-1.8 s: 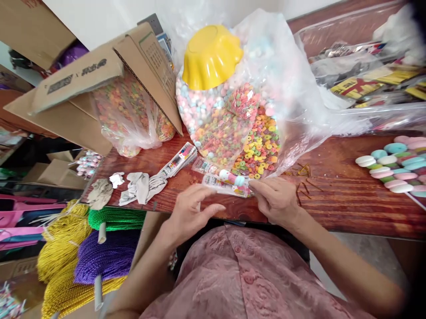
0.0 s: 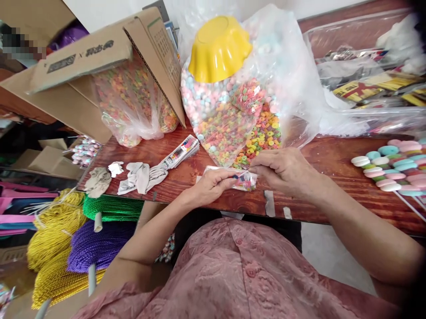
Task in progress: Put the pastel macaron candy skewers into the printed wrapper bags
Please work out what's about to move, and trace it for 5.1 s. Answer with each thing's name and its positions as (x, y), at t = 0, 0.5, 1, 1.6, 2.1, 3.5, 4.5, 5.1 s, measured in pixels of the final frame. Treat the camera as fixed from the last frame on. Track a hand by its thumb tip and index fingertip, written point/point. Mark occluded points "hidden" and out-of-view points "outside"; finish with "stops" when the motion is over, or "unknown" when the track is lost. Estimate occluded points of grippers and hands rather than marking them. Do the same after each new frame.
blue pastel macaron candy skewer: (233, 178) (227, 179) (234, 185) (224, 195) hidden (236, 191) (238, 203) (224, 222)
clear printed wrapper bag: (232, 179) (226, 180) (234, 192) (221, 199) hidden (235, 192) (233, 208) (217, 221)
gold twist tie: hidden hidden hidden hidden (254, 196) (243, 183) (254, 185) hidden
left hand: (239, 182)/(247, 180) (231, 166)/(232, 175) (237, 173)/(244, 176) (242, 181)/(238, 191) (249, 200)/(250, 202) (244, 182)/(239, 192) (258, 194)/(254, 199) (245, 238)/(242, 231)
right hand: (253, 167)/(255, 176) (245, 169)/(243, 168) (240, 170)/(239, 176) (246, 181)/(234, 176) (254, 199)/(257, 209) (247, 186)/(238, 177) (257, 198)/(262, 202) (258, 235)/(247, 240)

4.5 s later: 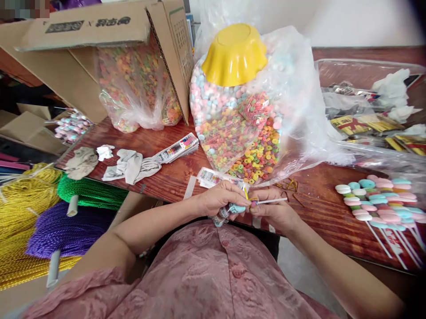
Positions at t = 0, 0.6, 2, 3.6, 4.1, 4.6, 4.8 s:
blue pastel macaron candy skewer: (230, 211) (212, 227) (184, 195) hidden hidden hidden hidden
clear printed wrapper bag: (224, 214) (206, 225) (183, 195) hidden hidden hidden hidden
white, pink and green macaron candy skewer: hidden hidden hidden (370, 215) (325, 205) (283, 195) (277, 200)
left hand: (251, 205)/(246, 209) (233, 247)/(230, 240) (191, 203)/(196, 198) (224, 184)/(224, 187) (221, 181)/(222, 188) (225, 186)/(225, 190) (226, 186)/(225, 188)
right hand: (250, 209)/(252, 213) (244, 245)/(232, 248) (189, 198)/(196, 200) (379, 230)/(372, 233) unknown

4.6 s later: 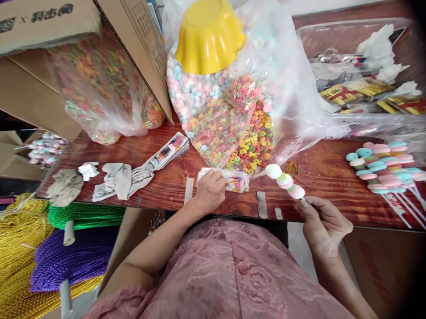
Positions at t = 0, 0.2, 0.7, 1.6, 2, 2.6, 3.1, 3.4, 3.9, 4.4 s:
white, pink and green macaron candy skewer: (285, 181) (279, 186) (270, 190) (254, 172) (281, 176) (262, 193) (251, 190) (253, 187) (244, 196) (244, 187)
clear printed wrapper bag: (230, 181) (230, 181) (228, 181) (234, 181) (229, 181) (228, 180) (226, 181) (231, 181) (230, 192) (225, 181)
left hand: (224, 183)/(225, 186) (226, 182)/(224, 185) (222, 182)/(220, 186) (237, 189)/(225, 194) (229, 184)/(222, 188) (230, 184)/(223, 188) (233, 188)/(227, 192) (235, 190)/(231, 183) (244, 203)/(240, 202) (227, 188)/(229, 184)
right hand: (299, 202)/(299, 202) (297, 207)/(297, 206) (291, 208)/(291, 208) (247, 193)/(243, 185) (300, 194)/(293, 202) (286, 207)/(281, 205) (277, 204)/(271, 200) (280, 204)/(275, 200) (281, 207)/(267, 206) (271, 199)/(267, 199)

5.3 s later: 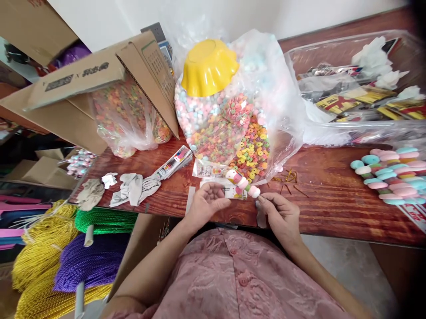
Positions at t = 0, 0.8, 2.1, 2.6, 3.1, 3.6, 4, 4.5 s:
white, pink and green macaron candy skewer: (242, 183) (226, 191) (218, 191) (218, 190) (219, 192) (221, 189) (224, 191) (216, 191)
clear printed wrapper bag: (213, 170) (192, 170) (196, 170) (198, 173) (195, 172) (199, 174) (201, 182) (194, 174)
left hand: (230, 199)/(222, 193) (199, 157)/(208, 171) (216, 168)/(214, 183) (203, 162)/(215, 177) (207, 173)/(216, 184) (212, 171)/(222, 184) (210, 168)/(219, 183) (210, 171)/(218, 183)
right hand: (260, 198)/(257, 203) (245, 206)/(242, 206) (238, 206)/(241, 182) (239, 213)/(230, 193) (242, 206)/(244, 178) (242, 206)/(246, 182) (249, 203)/(245, 183) (233, 208)/(235, 182)

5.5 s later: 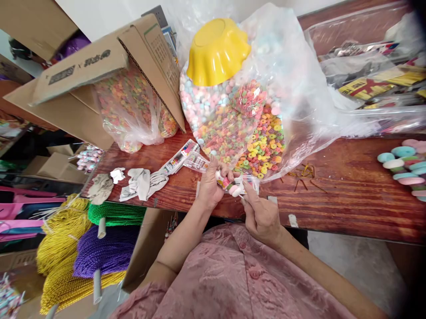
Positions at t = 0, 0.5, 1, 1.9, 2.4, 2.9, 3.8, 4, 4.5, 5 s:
white, pink and green macaron candy skewer: (226, 184) (227, 182) (222, 181) (218, 178) (219, 173) (220, 179) (217, 181) stops
clear printed wrapper bag: (202, 166) (200, 171) (200, 170) (206, 164) (211, 165) (215, 175) (209, 175) (205, 171) (210, 176) (209, 173)
left hand: (213, 153)/(220, 175) (217, 161)/(218, 177) (211, 156)/(216, 172) (222, 159)/(219, 161) (217, 161)/(216, 156) (211, 158)/(222, 163) (198, 155)/(207, 167) (213, 162)/(213, 173) (206, 160)/(215, 173) (207, 165)/(220, 177)
right hand: (244, 203)/(241, 180) (243, 193)/(241, 176) (249, 198)/(246, 198) (239, 200)/(237, 203) (237, 194)/(240, 205) (243, 197)/(241, 201) (238, 200)/(238, 207) (235, 199)/(238, 211) (236, 202)/(237, 211) (232, 197)/(240, 210)

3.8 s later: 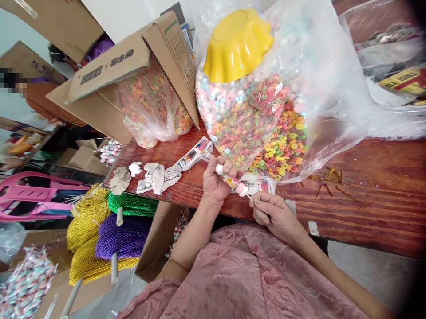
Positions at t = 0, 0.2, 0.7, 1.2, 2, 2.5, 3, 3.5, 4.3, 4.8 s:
white, pink and green macaron candy skewer: (231, 180) (229, 180) (231, 180) (231, 179) (234, 173) (246, 176) (234, 191) (234, 195) (231, 194) (231, 192)
clear printed wrapper bag: (223, 173) (220, 169) (224, 174) (223, 171) (228, 169) (241, 176) (231, 189) (230, 193) (228, 193) (227, 189)
left hand: (213, 152)/(222, 165) (229, 160)/(228, 171) (221, 157)/(230, 172) (222, 163)/(235, 176) (234, 159)/(241, 167) (250, 190)/(249, 197) (239, 198)/(237, 207) (239, 206)/(240, 215) (236, 204)/(234, 217) (233, 200)/(233, 209)
right hand: (253, 200)/(252, 207) (250, 199)/(252, 212) (251, 203)/(251, 212) (247, 197)/(255, 211) (254, 190)/(251, 195) (283, 178)/(277, 179) (255, 198)/(258, 203) (254, 206)/(253, 206) (254, 207)/(251, 207) (252, 208)/(245, 201)

